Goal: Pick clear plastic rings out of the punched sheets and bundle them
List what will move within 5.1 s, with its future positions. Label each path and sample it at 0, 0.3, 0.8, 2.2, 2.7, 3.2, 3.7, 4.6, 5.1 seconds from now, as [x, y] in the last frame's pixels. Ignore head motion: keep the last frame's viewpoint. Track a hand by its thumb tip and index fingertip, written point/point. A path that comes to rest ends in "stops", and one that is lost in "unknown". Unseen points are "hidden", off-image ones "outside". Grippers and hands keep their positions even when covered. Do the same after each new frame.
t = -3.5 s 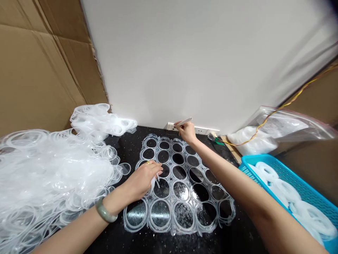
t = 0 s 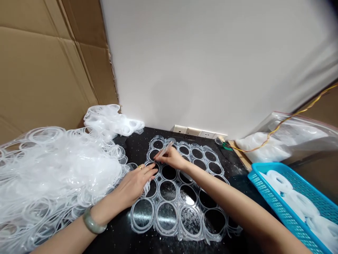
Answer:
slim white picking tool: [164, 150] [167, 150] [163, 158] [173, 139] [173, 141] [167, 137] [156, 161] [152, 161] [181, 154]
bundle of clear plastic rings: [147, 186] [147, 187] [147, 187] [142, 161] [148, 158] [143, 163] stops
left hand: [150, 176]/[159, 170] [150, 177]/[159, 171] [151, 175]/[158, 170] [151, 152]/[152, 156] [151, 153]/[154, 154] [148, 157]/[152, 154] [144, 157]/[149, 157] [139, 159]/[146, 159] [141, 158]/[147, 159]
right hand: [155, 159]/[154, 160] [156, 158]/[156, 159] [157, 161]/[153, 163] [161, 149]/[160, 150] [162, 153]/[161, 154] [158, 141]/[157, 146] [153, 158]/[150, 157] [155, 155]/[153, 154] [179, 156]/[177, 156]

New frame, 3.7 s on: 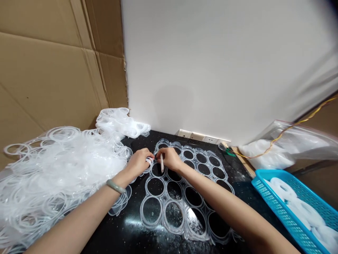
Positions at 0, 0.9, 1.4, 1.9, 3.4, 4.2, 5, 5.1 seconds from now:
slim white picking tool: [162, 163] [157, 163] [186, 157] [187, 166] [179, 154] [171, 164] [168, 176] [169, 169]
bundle of clear plastic rings: [149, 164] [149, 166] [150, 165] [160, 154] [151, 169] [142, 203] stops
left hand: [151, 159]/[155, 159] [146, 161]/[152, 160] [147, 160]/[153, 161] [167, 151]/[162, 157] [155, 164]/[156, 163] [153, 191]/[158, 190] stops
right hand: [160, 160]/[156, 159] [161, 157]/[159, 156] [184, 159]/[182, 159] [179, 167]/[178, 165] [175, 149]/[170, 148] [159, 170]/[160, 176] [160, 174]/[157, 173] [162, 166]/[159, 166]

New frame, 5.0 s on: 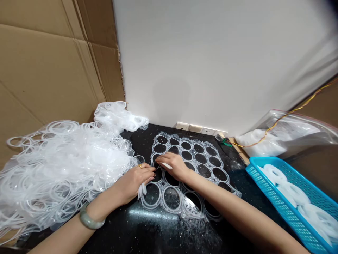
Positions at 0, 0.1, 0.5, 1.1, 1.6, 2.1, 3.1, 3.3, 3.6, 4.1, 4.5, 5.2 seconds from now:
slim white picking tool: [166, 165] [167, 159] [186, 127] [189, 159] [179, 169] [172, 172] [163, 170] [159, 173] [180, 171] [228, 186] [235, 190] [195, 199]
bundle of clear plastic rings: [142, 189] [142, 189] [141, 188] [151, 195] outside [146, 226] [131, 220] [131, 222] [129, 224] [169, 236] [168, 248] outside
left hand: [153, 177]/[158, 179] [153, 177]/[158, 179] [152, 177]/[157, 179] [166, 180]/[170, 168] [150, 225]/[161, 217] [152, 208]/[160, 205] [134, 209]/[144, 201] [134, 210]/[143, 201] [131, 212]/[143, 203] [176, 221]/[183, 216] [171, 236]/[180, 225] [173, 243]/[179, 230]
right hand: [158, 163]/[155, 162] [160, 156]/[157, 156] [178, 126]/[175, 128] [175, 172]/[170, 176] [166, 182]/[163, 183] [162, 182]/[163, 188] [149, 184]/[150, 184] [146, 185]/[148, 183] [164, 179]/[164, 177] [210, 190]/[207, 189] [218, 193]/[215, 196] [181, 209]/[179, 208]

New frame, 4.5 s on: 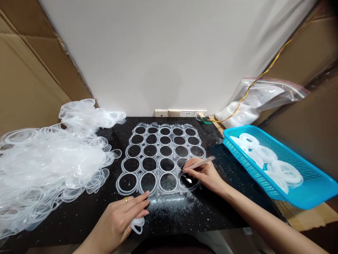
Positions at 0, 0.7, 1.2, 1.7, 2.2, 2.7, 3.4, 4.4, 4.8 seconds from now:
slim white picking tool: [201, 163] [164, 179] [163, 187] [163, 209] [156, 156] [197, 158] [187, 178] [185, 207] [186, 172]
bundle of clear plastic rings: [137, 224] [135, 232] [135, 233] [135, 232] [134, 232] [127, 232] [154, 228] stops
left hand: [141, 214]/[151, 204] [141, 220]/[150, 207] [141, 220]/[149, 208] [142, 218]/[149, 209] [138, 217]/[149, 208] [138, 217]/[148, 209] [160, 215]/[168, 204] [162, 215]/[168, 205] [159, 216]/[168, 207]
right hand: [185, 169]/[185, 173] [150, 190]/[151, 190] [149, 194]/[146, 197] [150, 196]/[144, 192] [146, 154]/[138, 155] [182, 167]/[179, 169] [173, 186]/[170, 187] [171, 198]/[165, 192] [178, 162]/[171, 158]

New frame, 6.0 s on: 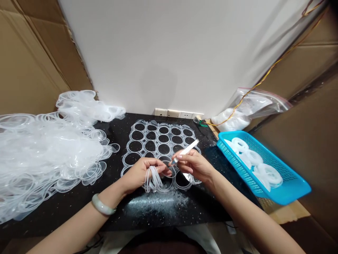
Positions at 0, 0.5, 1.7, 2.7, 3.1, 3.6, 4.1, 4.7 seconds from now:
slim white picking tool: [187, 150] [185, 149] [186, 155] [178, 158] [177, 161] [179, 154] [188, 130] [175, 144]
bundle of clear plastic rings: [153, 179] [147, 177] [148, 188] [148, 191] [149, 191] [147, 189] [150, 181] [149, 173]
left hand: [167, 167]/[169, 171] [162, 166]/[170, 163] [161, 179]/[165, 176] [160, 182]/[164, 180] [160, 181]/[164, 180] [160, 180]/[163, 183] [161, 171]/[166, 171] [159, 164]/[164, 161]
right hand: [178, 157]/[173, 159] [178, 154]/[174, 156] [171, 163]/[171, 166] [166, 163]/[165, 168] [166, 165]/[163, 169] [174, 150]/[167, 148] [174, 133]/[174, 135] [164, 148]/[163, 151]

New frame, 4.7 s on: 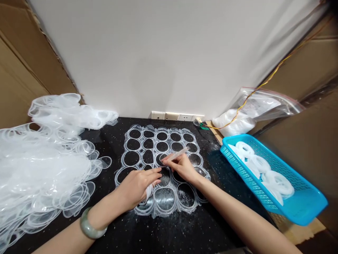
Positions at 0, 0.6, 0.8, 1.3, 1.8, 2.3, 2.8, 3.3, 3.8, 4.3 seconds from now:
slim white picking tool: [176, 155] [173, 164] [168, 172] [188, 124] [172, 140] [172, 142] [163, 151] [170, 142] [167, 147] [169, 132]
bundle of clear plastic rings: [148, 193] [148, 191] [147, 190] [146, 187] [150, 172] [151, 172] [150, 172] [150, 173] [147, 170] [147, 168]
left hand: [159, 181]/[164, 176] [158, 178]/[162, 175] [157, 179]/[164, 177] [156, 177]/[162, 177] [157, 161]/[163, 159] [156, 163]/[163, 159] [156, 162]/[163, 159] [156, 163]/[163, 159] [155, 161]/[162, 158] [153, 160]/[160, 159]
right hand: [164, 161]/[162, 163] [163, 165]/[159, 166] [164, 165]/[161, 164] [180, 125]/[177, 125] [162, 147]/[161, 148] [161, 147]/[160, 150] [161, 151]/[159, 153] [160, 148]/[159, 149] [165, 146]/[161, 146] [165, 132]/[163, 135]

